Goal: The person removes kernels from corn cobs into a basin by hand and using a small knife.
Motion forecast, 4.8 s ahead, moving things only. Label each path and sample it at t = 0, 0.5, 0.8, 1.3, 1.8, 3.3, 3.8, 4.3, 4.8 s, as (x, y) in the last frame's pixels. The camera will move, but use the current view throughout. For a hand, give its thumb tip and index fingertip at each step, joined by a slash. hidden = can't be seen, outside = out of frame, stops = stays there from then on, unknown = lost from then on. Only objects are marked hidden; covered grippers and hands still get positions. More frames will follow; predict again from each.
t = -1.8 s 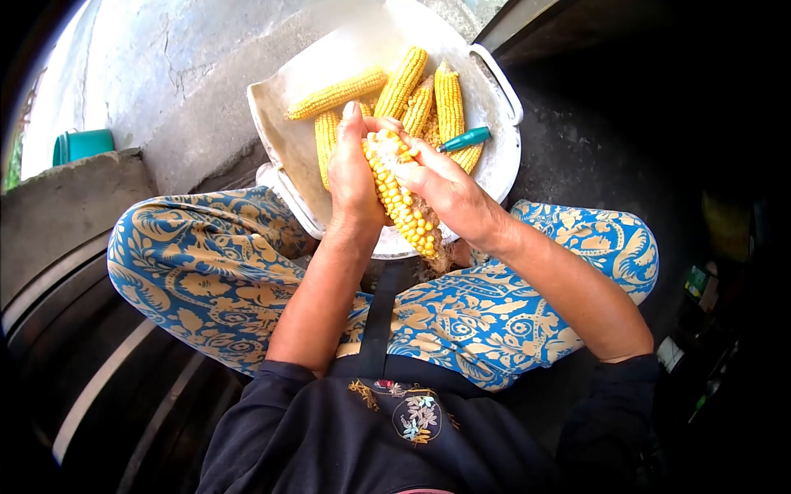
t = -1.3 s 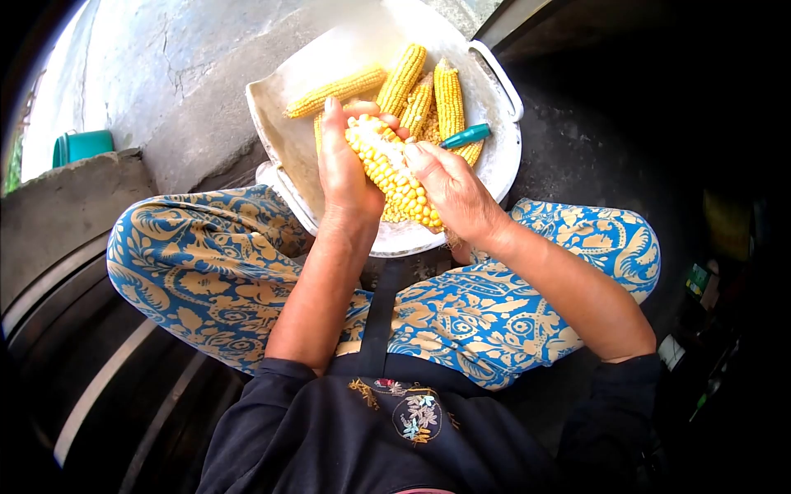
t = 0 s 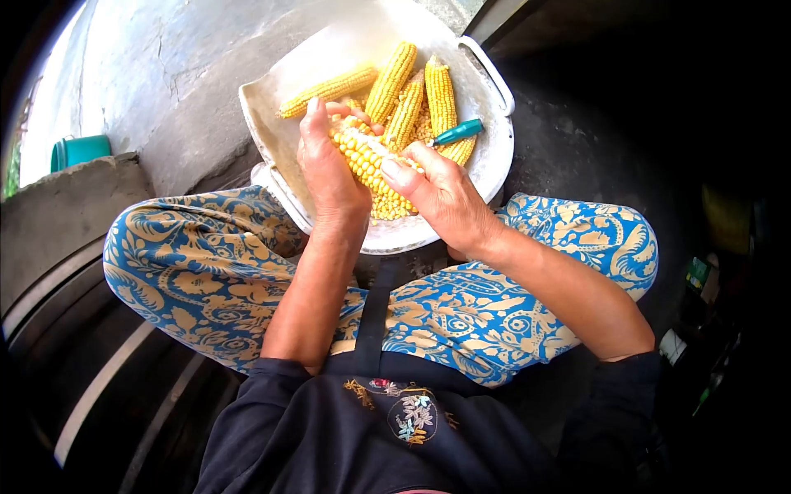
partly shelled yellow corn cob: (374, 162) (383, 170) (381, 167) (357, 156) (367, 158) (426, 170) (415, 170) (431, 131) (381, 155)
left hand: (309, 104)/(343, 110) (318, 103)/(346, 107) (315, 104)/(345, 109) (284, 108)/(311, 106) (294, 103)/(323, 107) (379, 128)/(404, 111) (397, 125)/(403, 132) (455, 175)/(439, 129) (391, 201)/(362, 160)
right hand: (391, 167)/(397, 178) (393, 149)/(391, 174) (391, 152)/(395, 167) (395, 168)/(379, 169) (411, 147)/(395, 164) (430, 112)/(397, 141) (386, 182)/(398, 158) (431, 108)/(430, 106) (390, 161)/(388, 142)

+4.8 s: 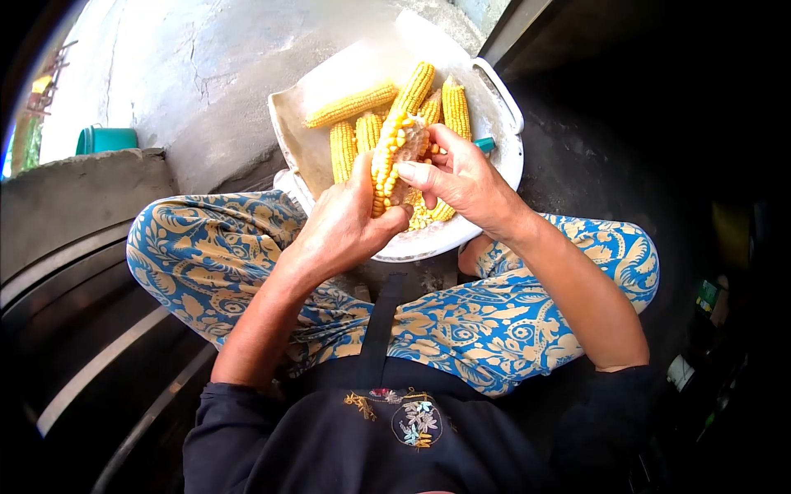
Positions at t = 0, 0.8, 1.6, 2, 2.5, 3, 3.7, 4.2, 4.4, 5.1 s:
partly shelled yellow corn cob: (395, 163) (387, 189) (385, 179) (384, 180) (386, 163) (379, 159) (376, 160) (376, 152) (377, 146) (395, 161)
left hand: (403, 205)/(377, 168) (366, 224)/(364, 177) (353, 211)/(357, 172) (351, 217)/(358, 179) (362, 208)/(369, 165) (347, 190)/(358, 138) (345, 200)/(355, 151) (352, 186)/(361, 138) (359, 189)/(364, 142) (361, 194)/(360, 157)
right hand: (402, 166)/(402, 151) (379, 189)/(402, 173) (394, 179)/(389, 161) (398, 208)/(385, 160) (424, 144)/(396, 159) (426, 163)/(384, 136) (413, 177)/(398, 168) (435, 129)/(406, 161) (431, 143)/(408, 163) (404, 189)/(399, 156)

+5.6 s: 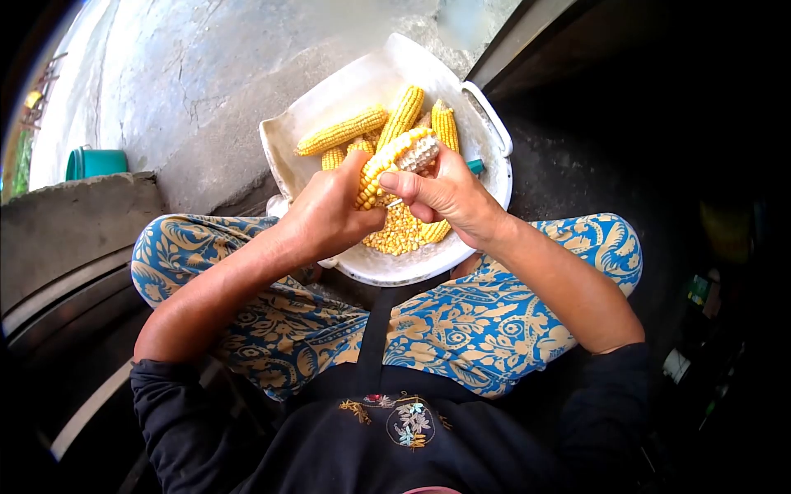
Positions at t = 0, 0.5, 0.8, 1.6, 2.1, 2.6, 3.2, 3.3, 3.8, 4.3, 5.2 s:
partly shelled yellow corn cob: (394, 165) (392, 161) (401, 159) (402, 161) (397, 158) (385, 168) (389, 161) (388, 161) (385, 163) (380, 157) (375, 150)
left hand: (378, 211)/(375, 170) (377, 214)/(380, 171) (386, 219)/(387, 169) (386, 207)/(380, 164) (400, 214)/(393, 161) (383, 144)/(395, 151) (367, 145)/(375, 125) (369, 150)/(374, 128) (353, 144)/(372, 155) (344, 137)/(366, 145) (340, 131)/(356, 135)
right hand: (387, 179)/(390, 164) (399, 187)/(390, 163) (389, 187)/(388, 161) (408, 178)/(392, 172) (404, 167)/(389, 172) (406, 152)/(394, 166) (405, 169)/(408, 176) (421, 153)/(414, 165) (421, 148)/(408, 164) (410, 163)/(400, 162) (425, 155)/(402, 155)

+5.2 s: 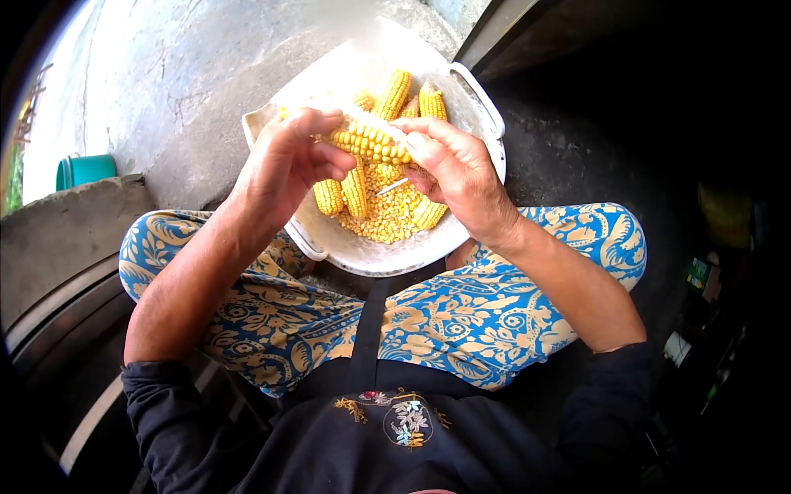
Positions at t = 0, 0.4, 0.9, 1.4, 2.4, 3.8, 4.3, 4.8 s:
partly shelled yellow corn cob: (361, 135) (366, 127) (357, 131) (368, 154) (386, 154) (369, 144) (365, 145) (383, 169)
left hand: (322, 115)/(341, 120) (308, 110)/(339, 116) (317, 113)/(337, 116) (352, 128)/(364, 131) (366, 134)/(369, 117) (316, 112)/(335, 116) (321, 110)/(340, 120) (363, 130)/(370, 137)
right hand: (414, 137)/(390, 138) (436, 124)/(393, 127) (411, 149)/(404, 150) (389, 158)/(392, 146) (421, 120)/(388, 140) (420, 139)/(392, 152) (419, 135)/(393, 140) (395, 154)/(387, 172)

